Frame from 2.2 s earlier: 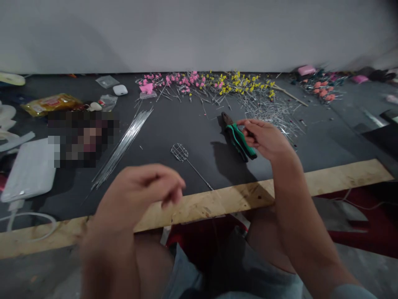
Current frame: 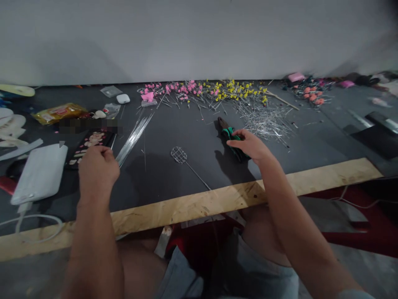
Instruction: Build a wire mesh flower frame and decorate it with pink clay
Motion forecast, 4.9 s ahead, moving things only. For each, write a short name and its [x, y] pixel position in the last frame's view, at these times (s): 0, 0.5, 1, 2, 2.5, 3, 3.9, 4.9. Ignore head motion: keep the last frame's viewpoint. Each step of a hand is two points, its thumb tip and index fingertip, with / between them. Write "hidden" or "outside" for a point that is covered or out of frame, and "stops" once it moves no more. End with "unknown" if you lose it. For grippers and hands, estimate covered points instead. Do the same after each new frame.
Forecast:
green-handled pliers: [231, 137] [237, 137] [222, 155] [227, 142] [208, 149] [212, 150] [210, 148] [210, 145]
long thin wire: hidden [170, 135] [195, 130] [211, 123] [200, 129] [197, 129] [198, 129] [193, 132]
left hand: [111, 153]/[112, 152] [154, 149]/[157, 147] [175, 143]/[179, 140] unknown
right hand: [228, 143]/[232, 137] [237, 144]/[234, 138] [223, 170]/[221, 166] [222, 163]/[219, 155] [213, 174]/[208, 163] [213, 172]/[207, 160] [209, 169]/[205, 160] [213, 165]/[207, 160]

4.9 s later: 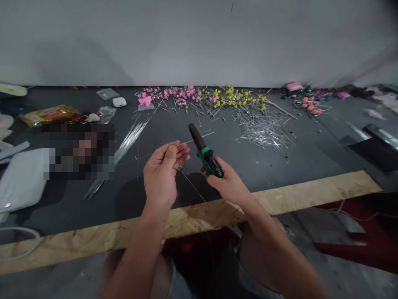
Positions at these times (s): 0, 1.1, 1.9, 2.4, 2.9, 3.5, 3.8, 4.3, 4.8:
green-handled pliers: [207, 157] [228, 151] [219, 163] stops
long thin wire: [190, 141] [186, 145] [174, 162] [196, 164] [203, 178] [205, 182] [205, 186] [191, 167] [189, 168]
left hand: [175, 145]/[179, 144] [168, 149]/[173, 147] [200, 168]/[202, 173] [211, 186]/[214, 189] [211, 206]/[215, 212] [214, 207]/[216, 211] [216, 207]/[217, 212] [192, 169]/[197, 168] [188, 172]/[195, 168]
right hand: [209, 176]/[204, 171] [226, 162]/[224, 161] [212, 175]/[208, 176] [233, 139]/[229, 133] [201, 167]/[199, 162] [201, 169]/[205, 162] [198, 164]/[206, 162] [196, 162]/[194, 163] [197, 168]/[196, 170]

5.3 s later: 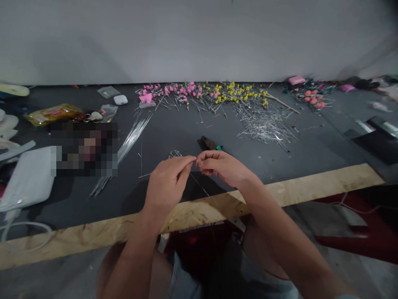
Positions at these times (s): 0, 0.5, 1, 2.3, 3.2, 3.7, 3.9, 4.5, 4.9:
long thin wire: [187, 164] [194, 156] [194, 155] [194, 157] [196, 153] [198, 154] [198, 155] [195, 157] [203, 153]
left hand: [189, 165]/[196, 160] [189, 159]/[196, 153] [192, 156]/[195, 153] [191, 156]/[195, 154] [194, 157]/[199, 154] [193, 160]/[197, 156] [193, 161]/[198, 158] [189, 161]/[197, 160] [197, 160]/[202, 154]
right hand: [197, 164]/[198, 167] [195, 156]/[195, 158] [197, 153]/[198, 155] [196, 153]/[196, 153] [198, 154]/[199, 151] [198, 157]/[201, 154] [199, 159]/[201, 156] [197, 162]/[200, 161] [209, 150]/[211, 150]

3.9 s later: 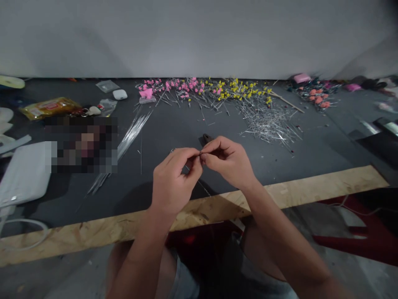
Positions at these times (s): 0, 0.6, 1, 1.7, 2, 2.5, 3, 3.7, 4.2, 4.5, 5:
green-handled pliers: [225, 154] [225, 154] [225, 154] [225, 154] [225, 154] [223, 157] [228, 142] [232, 142] stops
long thin wire: [200, 154] [197, 155] [206, 151] [203, 158] [204, 158] [189, 151] [194, 160] [204, 155] [202, 154] [208, 148] [204, 144]
left hand: [195, 159]/[200, 157] [190, 160]/[199, 158] [199, 158]/[205, 152] [197, 161]/[205, 161] [196, 161]/[204, 160] [187, 157]/[191, 151] [190, 162]/[194, 159] [203, 162]/[205, 156] [200, 161]/[204, 155] [187, 153]/[189, 148] [189, 159]/[190, 157]
right hand: [201, 157]/[203, 155] [200, 160]/[203, 159] [212, 148]/[214, 149] [204, 161]/[208, 162] [205, 161]/[209, 162] [220, 154]/[221, 149] [224, 152]/[225, 143] [205, 158]/[207, 154] [203, 156]/[206, 154] [213, 144]/[213, 146] [223, 130]/[220, 130]

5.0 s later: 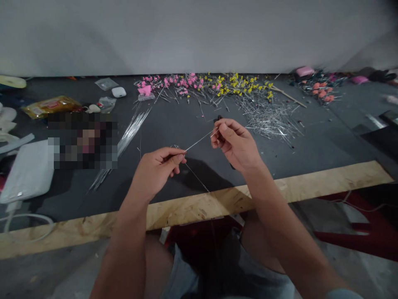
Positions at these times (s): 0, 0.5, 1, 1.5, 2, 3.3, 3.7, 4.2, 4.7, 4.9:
wire mesh frame with stem: [178, 154] [178, 154] [193, 169] [191, 169] [185, 158] [201, 133] [201, 133] [189, 125] stops
long thin wire: [200, 140] [210, 145] [234, 140] [237, 135] [197, 159] [208, 136] [209, 136] [242, 133] [200, 130] [199, 130]
left hand: [186, 156]/[187, 154] [182, 154]/[175, 148] [197, 161]/[196, 155] [194, 159]/[193, 156] [185, 150]/[185, 141] [196, 151]/[195, 149] [197, 151]/[196, 149] [185, 143]/[185, 143] [189, 144]/[186, 143] [190, 145]/[187, 143]
right hand: [219, 125]/[217, 126] [235, 113]/[235, 118] unknown

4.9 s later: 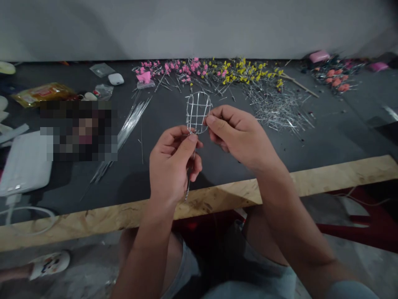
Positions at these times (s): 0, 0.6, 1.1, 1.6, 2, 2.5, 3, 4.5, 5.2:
wire mesh frame with stem: [198, 112] [200, 116] [185, 129] [189, 135] [188, 145] [188, 153] [187, 154] [188, 159] [191, 155]
long thin wire: [208, 119] [209, 126] [201, 130] [198, 132] [197, 143] [217, 136] [251, 123] hidden [227, 145]
left hand: [197, 136]/[194, 133] [200, 138]/[202, 138] [195, 145]/[192, 140] [199, 147]/[195, 141] [199, 159]/[196, 150] [200, 161]/[195, 145] [201, 160]/[200, 148] [199, 168]/[203, 159] [199, 169]/[199, 149]
right hand: [207, 116]/[210, 129] [207, 119]/[213, 132] [207, 122]/[202, 131] [197, 134]/[203, 142] [197, 143]/[202, 153] [212, 125]/[201, 133] [284, 79]/[252, 80] unknown

